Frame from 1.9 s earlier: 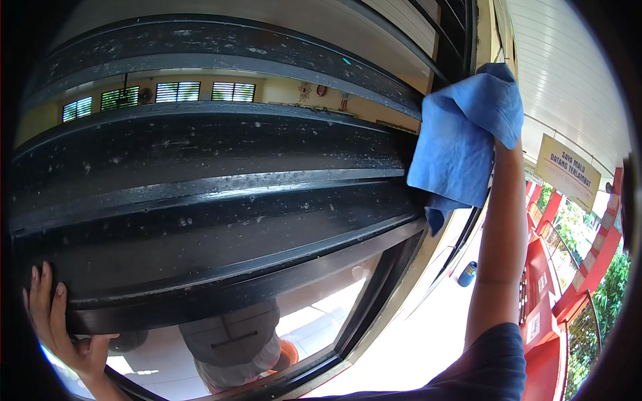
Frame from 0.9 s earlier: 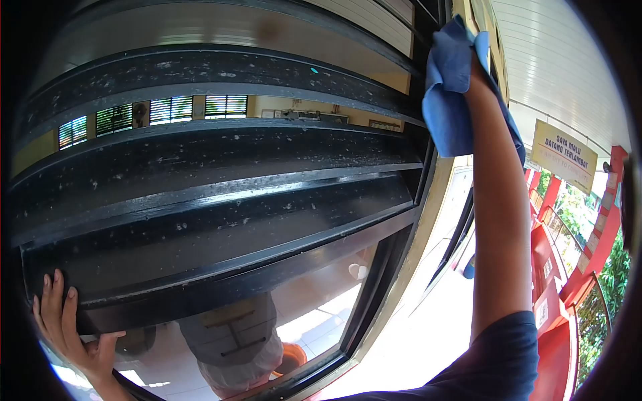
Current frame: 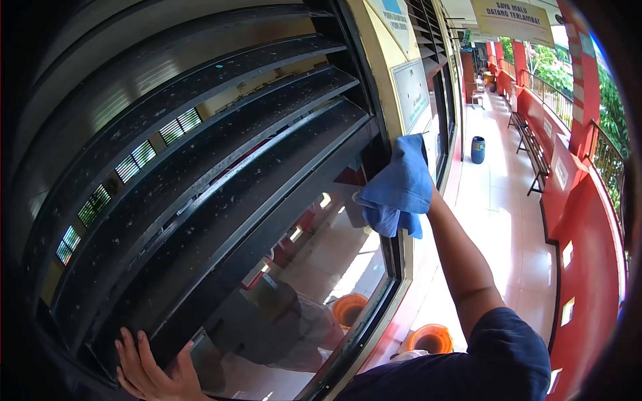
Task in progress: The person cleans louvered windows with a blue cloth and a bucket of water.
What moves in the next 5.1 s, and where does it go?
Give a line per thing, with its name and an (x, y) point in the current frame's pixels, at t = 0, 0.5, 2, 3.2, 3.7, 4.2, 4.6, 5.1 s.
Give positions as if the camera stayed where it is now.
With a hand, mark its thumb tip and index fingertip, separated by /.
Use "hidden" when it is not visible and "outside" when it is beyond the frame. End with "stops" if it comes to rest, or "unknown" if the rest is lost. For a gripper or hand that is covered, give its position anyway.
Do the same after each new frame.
blue cleaning cloth: (398, 187) (463, 282) (492, 283) (436, 349) (437, 343) (438, 342) (423, 342) (407, 347)
left hand: (185, 343)/(135, 333) (183, 338)/(138, 330) (322, 316)/(287, 340) (417, 330)/(416, 336) (422, 333)/(419, 336) (428, 340)/(426, 336) (423, 350)/(426, 344) (422, 354)/(423, 350)
right hand: (389, 174)/(393, 158) (448, 275)/(450, 276) (500, 280)/(493, 274) (449, 348)/(442, 351) (451, 350)/(452, 354) (448, 348)/(454, 346) (429, 355)/(429, 352) (427, 357)/(427, 357)

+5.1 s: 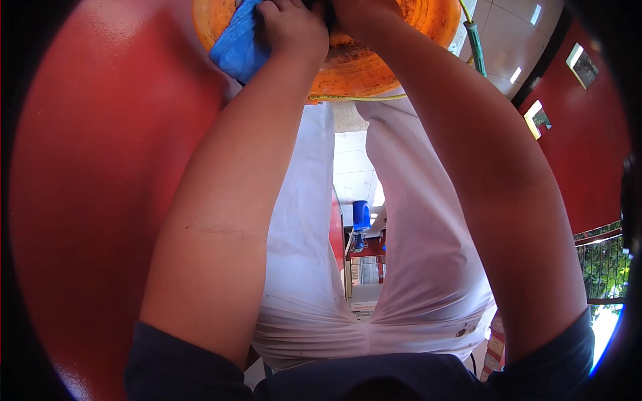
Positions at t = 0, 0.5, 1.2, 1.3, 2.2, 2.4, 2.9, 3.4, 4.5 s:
blue cleaning cloth: (243, 42) (371, 12) (329, 1) (331, 8) (327, 8) outside (326, 11) (355, 115) (349, 233)
left hand: (316, 29)/(306, 5) (359, 72)/(342, 61) (325, 8)/(323, 4) (318, 11)/(315, 12) (317, 45)/(320, 25) (315, 26)/(323, 10) (302, 37)/(305, 30) (325, 219)/(312, 193) (346, 290)/(338, 274)
right hand: (342, 24)/(339, 15) (400, 42)/(392, 21) (337, 17)/(342, 14) (337, 21)/(344, 19) (360, 55)/(347, 36) (340, 40)/(337, 16) (350, 43)/(344, 36) (387, 159)/(374, 142) (399, 257)/(368, 210)

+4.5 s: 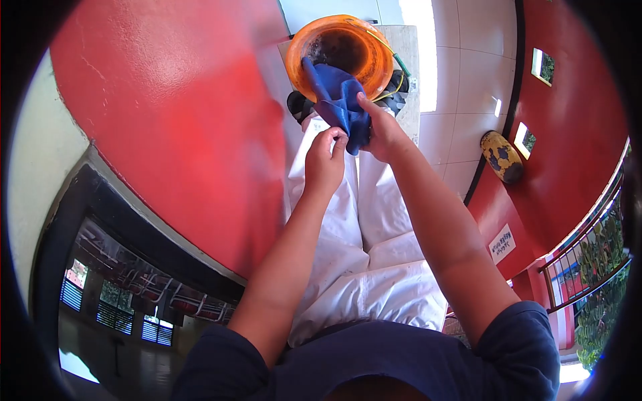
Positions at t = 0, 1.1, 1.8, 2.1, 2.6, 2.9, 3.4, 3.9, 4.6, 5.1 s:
blue cleaning cloth: (341, 102) (343, 108) (342, 95) (350, 112) (347, 109) (344, 101) (347, 96) (346, 98) (341, 109) (331, 115)
left hand: (345, 138)/(341, 134) (347, 98)/(348, 101) (329, 104)/(354, 108) (325, 136)/(368, 133) (361, 127)/(357, 132) (360, 116)/(352, 121) (355, 115)/(345, 120) (354, 117)/(336, 119) (348, 128)/(332, 129) (337, 158)/(304, 137)
right hand: (356, 103)/(349, 107) (371, 97)/(353, 76) (395, 84)/(352, 90) (402, 81)/(346, 54) (337, 73)/(338, 70) (331, 70)/(338, 67) (332, 68)/(334, 64) (330, 68)/(333, 66) (332, 81)/(333, 78) (356, 78)/(372, 64)

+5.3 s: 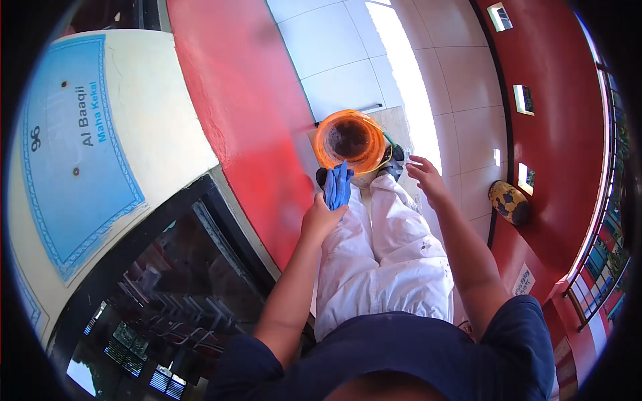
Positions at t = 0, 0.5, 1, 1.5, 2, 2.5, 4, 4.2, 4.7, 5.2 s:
blue cleaning cloth: (338, 186) (365, 243) outside hidden hidden outside outside hidden hidden hidden
left hand: (345, 207)/(324, 196) (355, 290)/(323, 253) outside/(192, 369) unknown
right hand: (406, 166)/(408, 159) (401, 227)/(395, 198) unknown

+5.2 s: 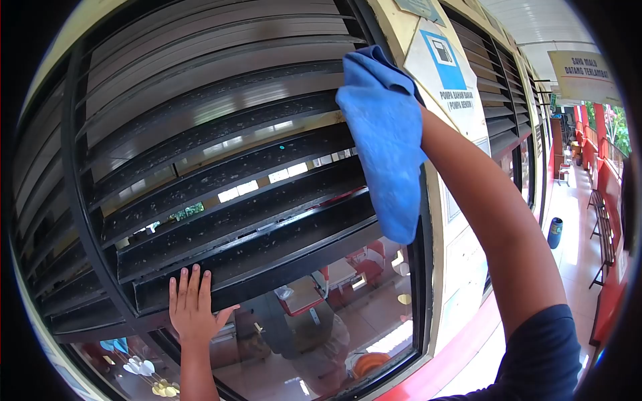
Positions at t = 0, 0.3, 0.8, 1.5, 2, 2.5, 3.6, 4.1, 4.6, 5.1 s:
blue cleaning cloth: (384, 135) (345, 111) (202, 181) (115, 208) (119, 197) (187, 163) (363, 107) (334, 111) (148, 196) (131, 200)
left hand: (234, 304)/(205, 273) (236, 305)/(205, 274) (235, 305)/(206, 276) (170, 277)/(144, 253) (167, 279)/(144, 256) (177, 282)/(156, 251) (184, 284)/(155, 249) (186, 290)/(160, 254) (176, 298)/(153, 261) (177, 296)/(153, 262)
right hand: (358, 83)/(352, 63) (321, 66)/(319, 71) (189, 131)/(191, 110) (89, 185)/(97, 167) (87, 184)/(87, 164) (171, 120)/(170, 106) (333, 76)/(337, 63) (301, 69)/(297, 54) (98, 158)/(106, 142) (91, 179)/(97, 150)

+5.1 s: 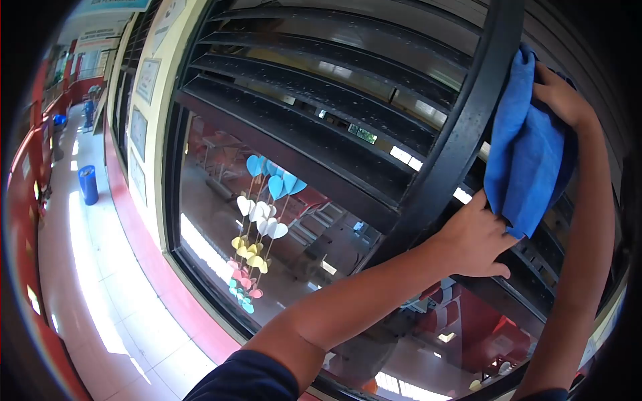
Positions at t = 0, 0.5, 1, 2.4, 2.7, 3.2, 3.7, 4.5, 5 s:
blue cleaning cloth: (527, 145) (527, 148) (526, 144) (517, 154) (517, 154) (518, 160) (498, 164) (426, 241) (412, 263)
left hand: (503, 273)/(521, 228) (504, 272)/(522, 227) (504, 267)/(522, 228) (417, 322)/(419, 260) (416, 320)/(421, 257) (314, 363)/(317, 344) (302, 387)/(303, 363) (279, 380)/(279, 358) (256, 376)/(253, 354)
right hand: (527, 83)/(526, 64) (527, 89)/(533, 61) (524, 80)/(517, 51) (515, 86)/(517, 63) (519, 89)/(521, 65) (516, 85)/(518, 59) (520, 98)/(540, 66) (421, 283)/(424, 220) (386, 309)/(400, 250)

